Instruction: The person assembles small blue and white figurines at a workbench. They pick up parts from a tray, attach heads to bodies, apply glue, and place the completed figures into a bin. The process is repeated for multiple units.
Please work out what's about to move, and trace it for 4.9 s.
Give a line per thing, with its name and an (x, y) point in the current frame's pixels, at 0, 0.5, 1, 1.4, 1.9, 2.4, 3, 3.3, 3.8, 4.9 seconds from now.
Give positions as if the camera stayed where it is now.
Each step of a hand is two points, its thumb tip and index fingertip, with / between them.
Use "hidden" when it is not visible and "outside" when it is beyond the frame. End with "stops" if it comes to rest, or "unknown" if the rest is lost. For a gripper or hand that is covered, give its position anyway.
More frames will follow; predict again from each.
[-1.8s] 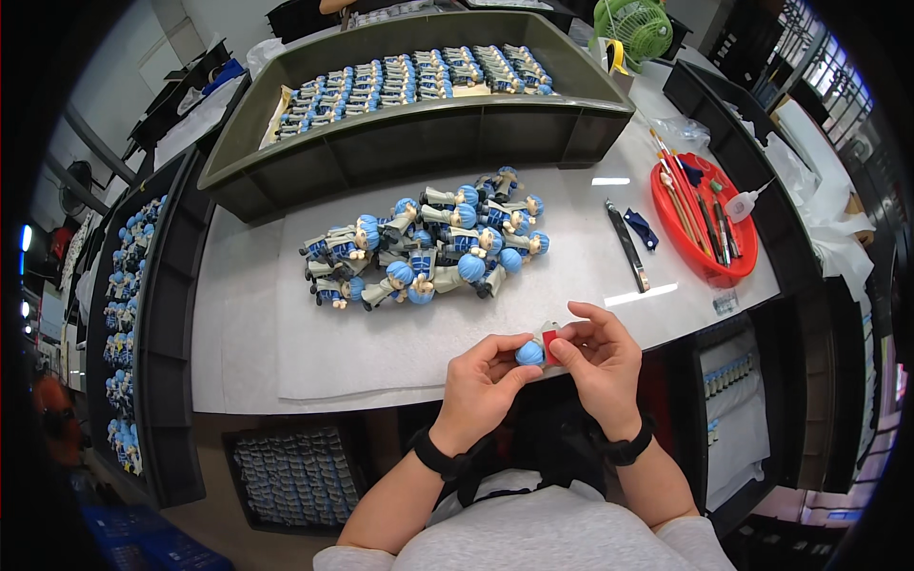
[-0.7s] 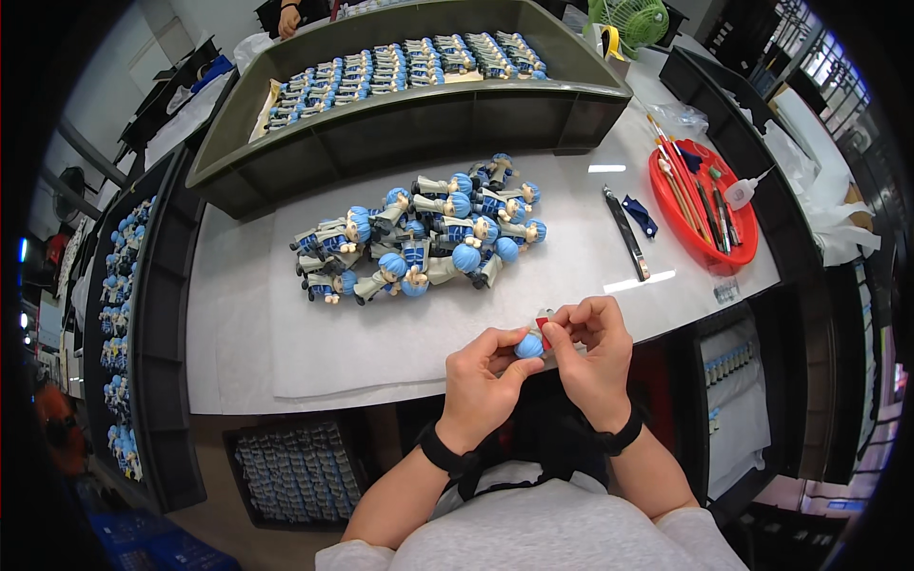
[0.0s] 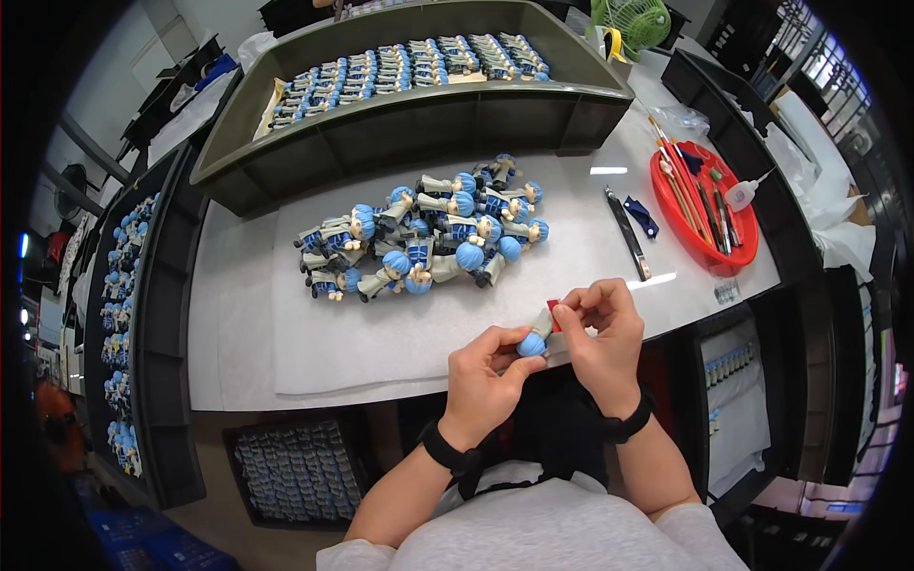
small red block: (554, 311) (544, 318) (593, 281) stops
blue-haired figurine: (537, 334) (537, 340) (544, 337) (532, 347) (531, 350) (527, 352) (557, 360) (737, 354) (710, 416) hidden
left hand: (537, 360)/(531, 332) (538, 361)/(534, 331) (534, 360)/(532, 326) (511, 333)/(517, 319) (505, 344)/(511, 317) (502, 349)/(511, 322) (540, 377)/(534, 334) (513, 328)/(513, 302) (502, 326)/(502, 307) (485, 237)/(489, 218)
right hand: (555, 316)/(576, 314) (553, 315)/(570, 314) (600, 274)/(614, 269) (578, 332)/(550, 329) (548, 373)/(553, 337) (553, 385)/(577, 331) (578, 378)/(588, 351) (730, 367)/(740, 355) (710, 420)/(713, 415) (726, 329)/(725, 315)

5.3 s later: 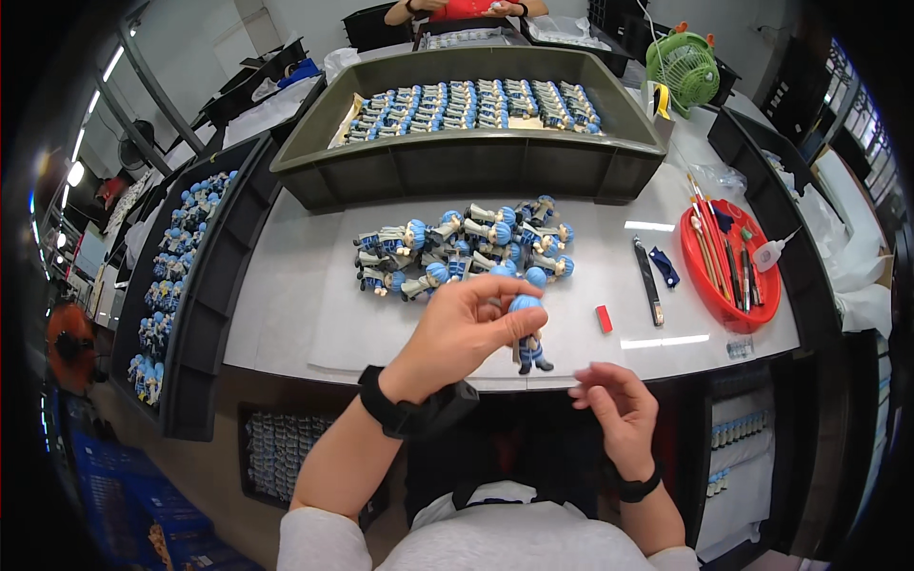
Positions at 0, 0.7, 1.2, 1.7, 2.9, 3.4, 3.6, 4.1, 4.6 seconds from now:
blue-haired figurine: (528, 333) (518, 373) (526, 377) (527, 380) (695, 380) (729, 478) (722, 476) hidden hidden
left hand: (539, 314)/(540, 300) (498, 361)/(510, 341) (508, 371)/(522, 355) (518, 380)/(523, 357) (520, 364)/(527, 342) (520, 347)/(522, 333) (512, 349)/(516, 336) (563, 337)/(574, 320) (494, 241)/(499, 218)
right hand: (594, 392)/(592, 366) (525, 411)/(549, 365) (519, 410)/(561, 357) (516, 417)/(555, 361) (681, 392)/(692, 377) (726, 479)/(731, 479) (718, 477)/(719, 477) (759, 442)/(767, 435) (698, 398)/(704, 382)

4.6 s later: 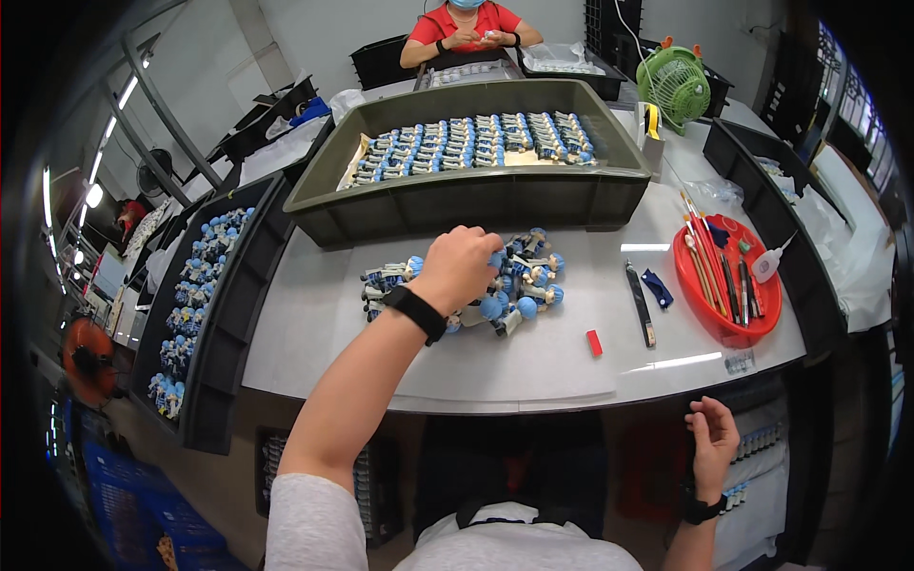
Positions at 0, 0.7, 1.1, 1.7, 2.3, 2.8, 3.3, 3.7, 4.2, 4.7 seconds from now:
blue-haired figurine: (486, 257) (513, 397) (523, 395) (533, 402) (534, 399) (554, 401) (772, 463) (743, 491) hidden hidden
left hand: (490, 273)/(495, 252) (499, 376)/(514, 364) (506, 391)/(515, 366) (523, 402)/(531, 383) (512, 394)/(519, 368) (528, 413)/(537, 380) (509, 375)/(515, 358) (510, 382)/(516, 364) (555, 386)/(564, 367) (537, 326)/(536, 302)
right hand: (698, 416)/(703, 399) (544, 411)/(530, 398) (532, 428)/(560, 389) (524, 433)/(563, 389) (533, 432)/(559, 397) (563, 417)/(570, 397) (765, 469)/(773, 466) (741, 494)/(745, 494) (768, 476)/(772, 477) (738, 414)/(741, 400)

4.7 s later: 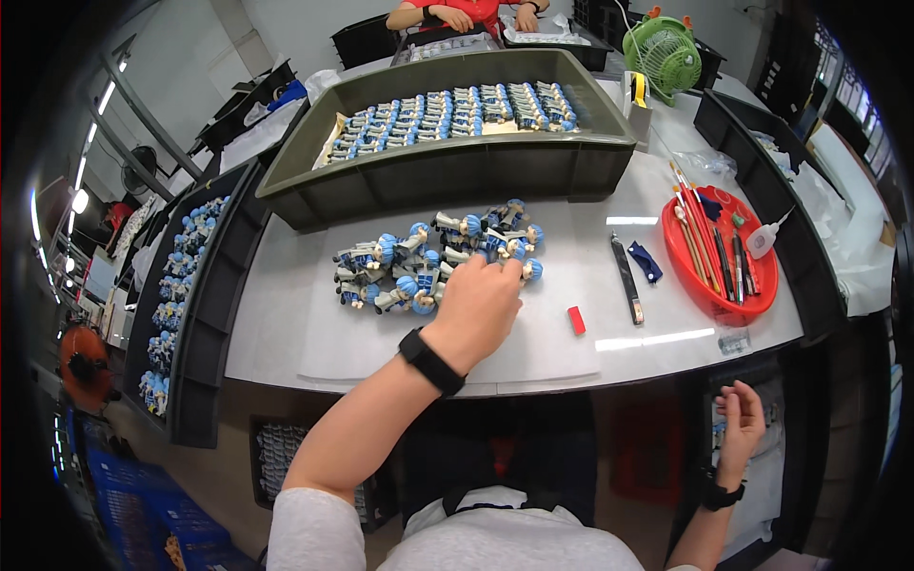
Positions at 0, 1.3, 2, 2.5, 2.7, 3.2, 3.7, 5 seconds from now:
blue-haired figurine: (468, 288) (499, 381) (506, 392) (502, 389) (497, 386) (483, 375) (473, 366) (479, 363)
left hand: (514, 303)/(513, 278) (478, 377)/(490, 351) (499, 390)/(505, 365) (503, 397)/(499, 361) (496, 389)/(490, 359) (485, 368)/(475, 356) (471, 357)/(457, 352) (484, 362)/(467, 345)
right hand: (732, 397)/(735, 383) (503, 420)/(541, 375) (491, 428)/(534, 379) (496, 423)/(533, 379) (496, 421)/(530, 378) (563, 401)/(574, 374) (729, 392)/(700, 425) (765, 251)/(763, 244)

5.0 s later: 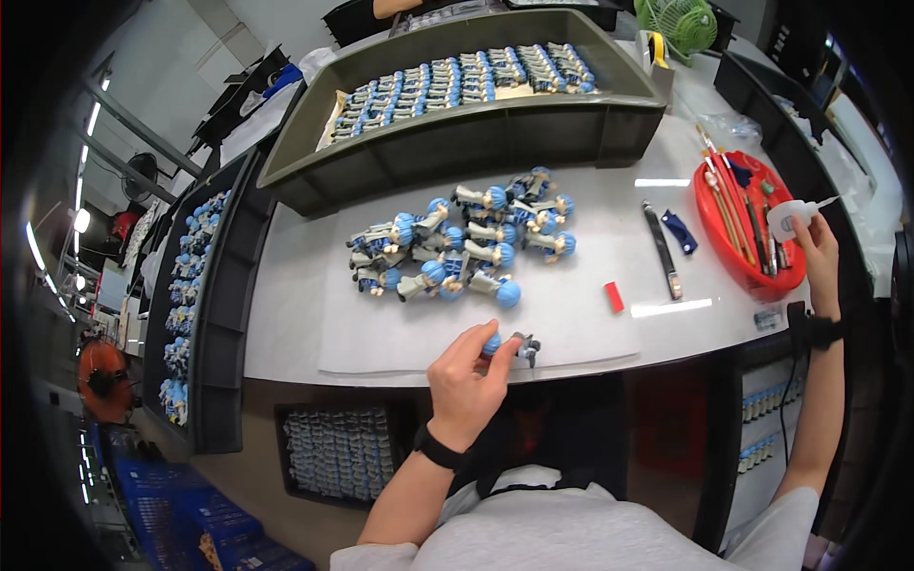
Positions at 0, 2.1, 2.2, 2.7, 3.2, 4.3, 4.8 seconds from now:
white glue bottle: (791, 217) (630, 363) (630, 363) (628, 362) (626, 360) (685, 345) (739, 334)
left hand: (516, 345)/(497, 328) (521, 350)/(506, 350) (521, 351)/(506, 349) (521, 352)/(508, 349) (518, 351)/(506, 344) (523, 364)/(508, 332) (531, 364)/(519, 341)
right hand: (796, 219)/(793, 211) (622, 381)/(633, 348) (624, 380)/(632, 348) (626, 379)/(632, 347) (624, 379)/(628, 347) (700, 347)/(687, 316) (753, 340)/(741, 311)

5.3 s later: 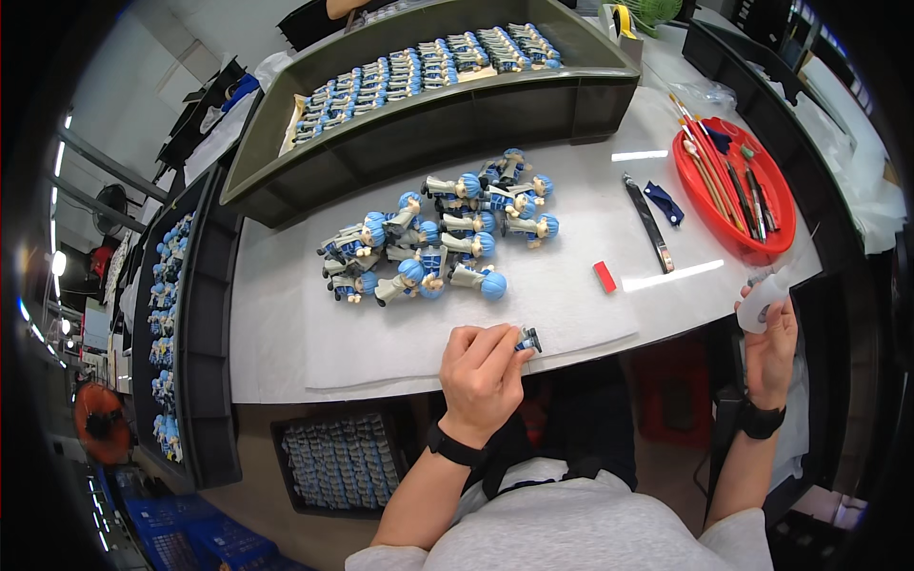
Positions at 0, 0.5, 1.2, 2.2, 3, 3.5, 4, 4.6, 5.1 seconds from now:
white glue bottle: (763, 301) (797, 213) (777, 183) stops
left hand: (525, 351)/(518, 332) (515, 356)/(509, 331) (507, 355)/(509, 332) (500, 343)/(501, 328) (509, 345)/(513, 324) (519, 355)/(519, 330) (522, 355)/(519, 339) stops
right hand: (780, 303)/(768, 278) (794, 208)/(799, 198) (782, 177)/(800, 171) (496, 376)/(492, 316) (505, 365)/(516, 314) (513, 367)/(529, 330) (517, 367)/(529, 339) stops

